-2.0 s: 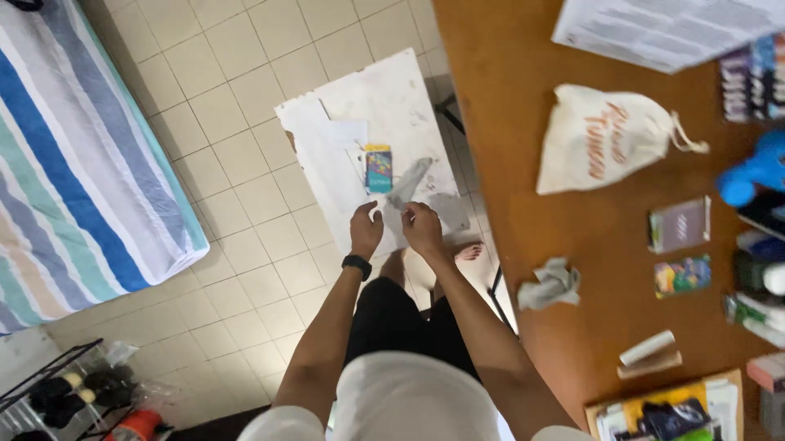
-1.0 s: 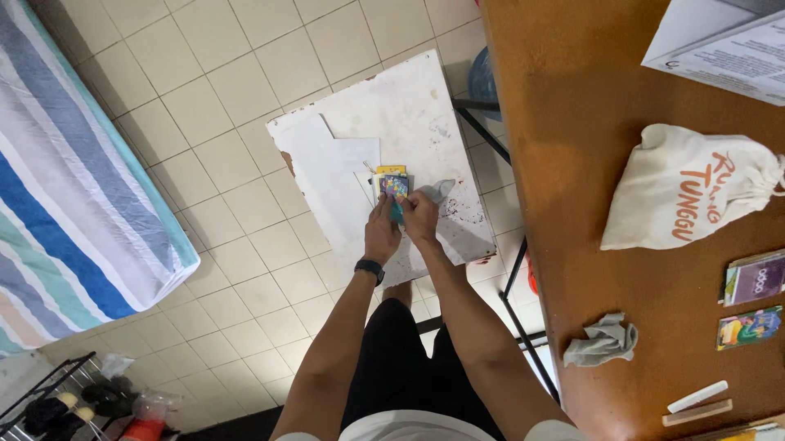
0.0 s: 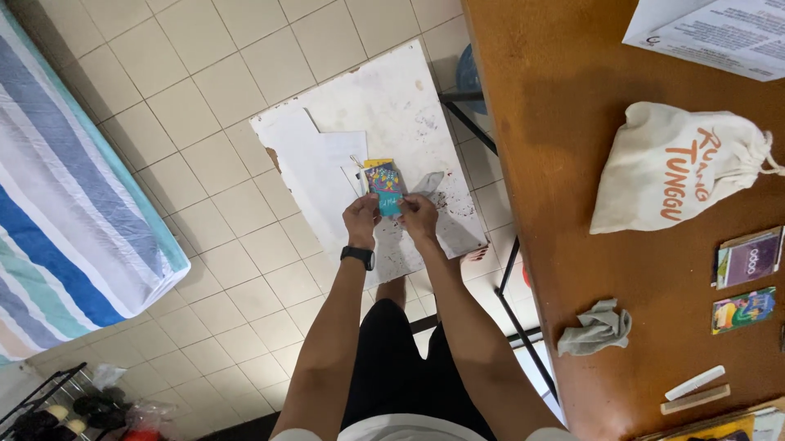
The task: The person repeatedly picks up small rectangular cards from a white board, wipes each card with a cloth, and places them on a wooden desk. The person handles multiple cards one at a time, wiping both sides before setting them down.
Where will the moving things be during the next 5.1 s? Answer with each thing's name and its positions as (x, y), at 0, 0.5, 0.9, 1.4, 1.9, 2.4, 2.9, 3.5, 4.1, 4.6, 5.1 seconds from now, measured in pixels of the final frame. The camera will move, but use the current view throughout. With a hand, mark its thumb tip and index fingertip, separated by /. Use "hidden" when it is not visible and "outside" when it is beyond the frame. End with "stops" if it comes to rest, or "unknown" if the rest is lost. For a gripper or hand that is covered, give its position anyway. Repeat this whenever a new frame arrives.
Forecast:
teal card with colorful pattern: (386, 191) (403, 216) (520, 329) (686, 409) outside outside outside outside outside outside outside
small grey wiping cloth: (596, 328) (596, 328) (617, 327) (622, 355) (749, 440) (739, 427) outside outside outside outside outside
left hand: (376, 197)/(376, 196) (389, 199)/(393, 194) (521, 307)/(527, 292) (710, 381)/(700, 359) outside outside outside outside outside outside outside
right hand: (398, 199)/(402, 197) (417, 221)/(416, 227) (624, 356)/(649, 342) outside/(744, 432) outside outside outside outside outside outside outside

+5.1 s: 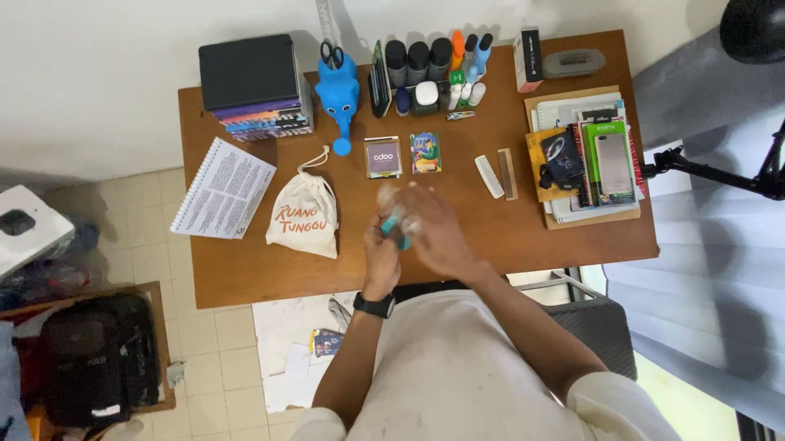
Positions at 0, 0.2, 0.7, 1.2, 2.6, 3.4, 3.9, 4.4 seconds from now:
teal card with colorful pattern: (394, 228) (406, 222) (416, 231) (413, 204) (426, 149) stops
small grey wiping cloth: (396, 206) (447, 186) (423, 209) (408, 229) stops
left hand: (401, 217)/(395, 209) (400, 219)/(394, 215) (408, 222)/(405, 224) (406, 196)/(402, 198) (415, 174)/(403, 157) (338, 363)/(332, 361) (336, 357)/(327, 352) (328, 360)/(316, 361)
right hand: (401, 224)/(394, 203) (447, 193)/(446, 185) (412, 210)/(415, 212) (434, 190)/(430, 192) (434, 163)/(430, 157) (339, 342)/(338, 343) stops

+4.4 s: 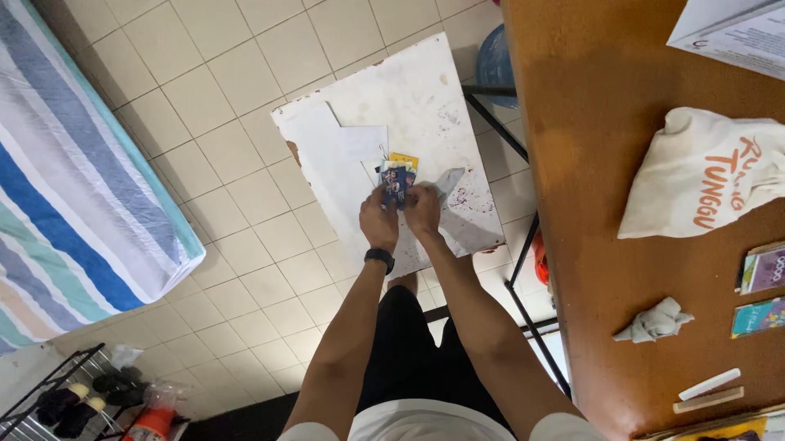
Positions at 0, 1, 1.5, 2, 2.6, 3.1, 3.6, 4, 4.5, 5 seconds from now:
navy card with cartoon figures: (394, 186) (479, 305) (665, 412) outside outside outside outside outside outside outside
small grey wiping cloth: (655, 321) (655, 321) (664, 330) outside outside outside outside outside outside outside
left hand: (392, 202)/(385, 185) (489, 313)/(505, 303) outside/(736, 420) outside outside outside outside outside outside outside
right hand: (407, 196)/(407, 193) (504, 324)/(502, 317) (661, 357)/(684, 344) outside outside outside outside outside outside outside

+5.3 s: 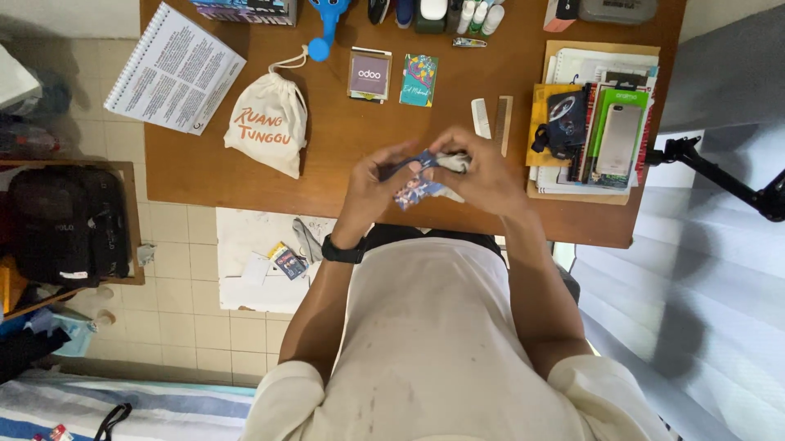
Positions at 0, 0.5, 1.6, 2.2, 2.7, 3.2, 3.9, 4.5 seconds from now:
navy card with cartoon figures: (415, 180) (401, 162) (370, 145) (344, 155) (349, 141) (426, 98) (421, 81) (421, 82)
small grey wiping cloth: (450, 168) (451, 137) hidden (374, 194) (370, 186) stops
left hand: (424, 166)/(417, 141) (394, 143)/(397, 139) (355, 141)/(353, 138) (325, 142)/(325, 140) (331, 125)/(333, 125) (404, 84)/(401, 78) (420, 97)/(414, 71) (315, 216)/(308, 204)
right hand: (424, 172)/(429, 145) (446, 138)/(443, 111) (404, 190)/(369, 153) (347, 166)/(356, 147) (384, 141)/(384, 148) (441, 102)/(442, 96) (438, 90)/(437, 81) (348, 188)/(341, 185)

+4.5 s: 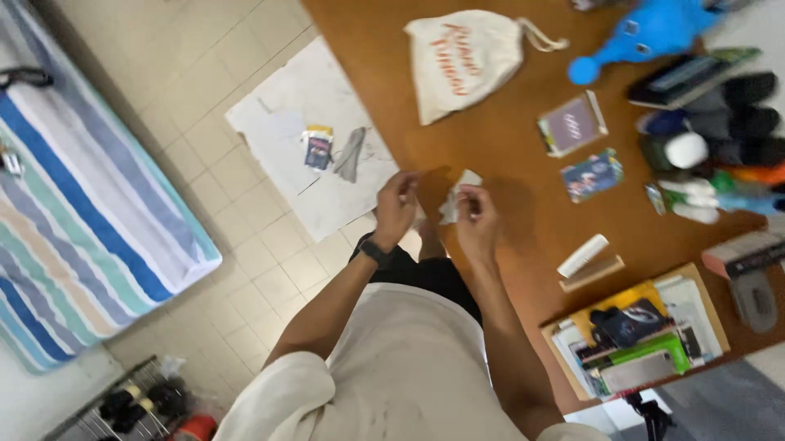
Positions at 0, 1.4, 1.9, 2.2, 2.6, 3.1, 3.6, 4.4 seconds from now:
navy card with red stripe: (318, 152) (306, 157) (310, 171) (313, 174) (313, 168) (311, 194) (365, 219) (520, 289)
small grey wiping cloth: (459, 196) (459, 196) (459, 196) (459, 196) (459, 196) (459, 196) (471, 195) (532, 267)
left hand: (414, 184)/(422, 171) (300, 170)/(295, 159) (308, 181)/(302, 172) (302, 181)/(297, 176) (299, 188)/(297, 182) (297, 177)/(303, 176) (373, 204)/(366, 217) (551, 274)/(549, 277)
right hand: (462, 198)/(461, 189) (307, 162)/(312, 150) (312, 171)/(317, 169) (313, 171)/(318, 168) (314, 169)/(323, 173) (323, 188)/(327, 193) (436, 211)/(459, 194) (559, 309)/(579, 294)

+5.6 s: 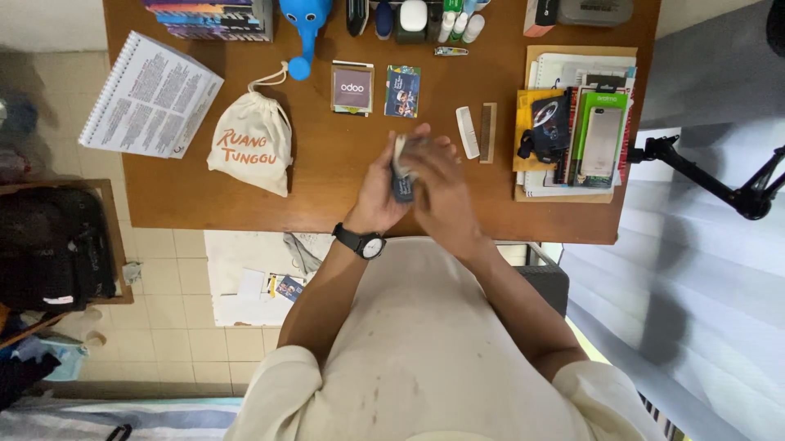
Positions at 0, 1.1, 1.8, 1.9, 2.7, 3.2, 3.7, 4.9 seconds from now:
navy card with red stripe: (405, 175) (424, 141) (432, 154) (436, 136) (395, 167) (401, 168) (389, 176) (379, 165)
small grey wiping cloth: (405, 152) (457, 164) (425, 142) (414, 152) (438, 143) (418, 184) (391, 162) (399, 141)
left hand: (396, 129)/(431, 122) (401, 104)/(431, 81) (411, 101)/(464, 95) (412, 98)/(460, 91) (367, 131)/(392, 127) (375, 122)/(405, 128) (374, 135)/(391, 143) (359, 135)/(374, 149)
right hand: (419, 179)/(398, 157) (437, 157)/(436, 153) (458, 164)/(426, 132) (453, 183)/(413, 156) (445, 163)/(443, 151) (409, 183)/(414, 167) (406, 189)/(395, 179) (395, 147)/(393, 147)

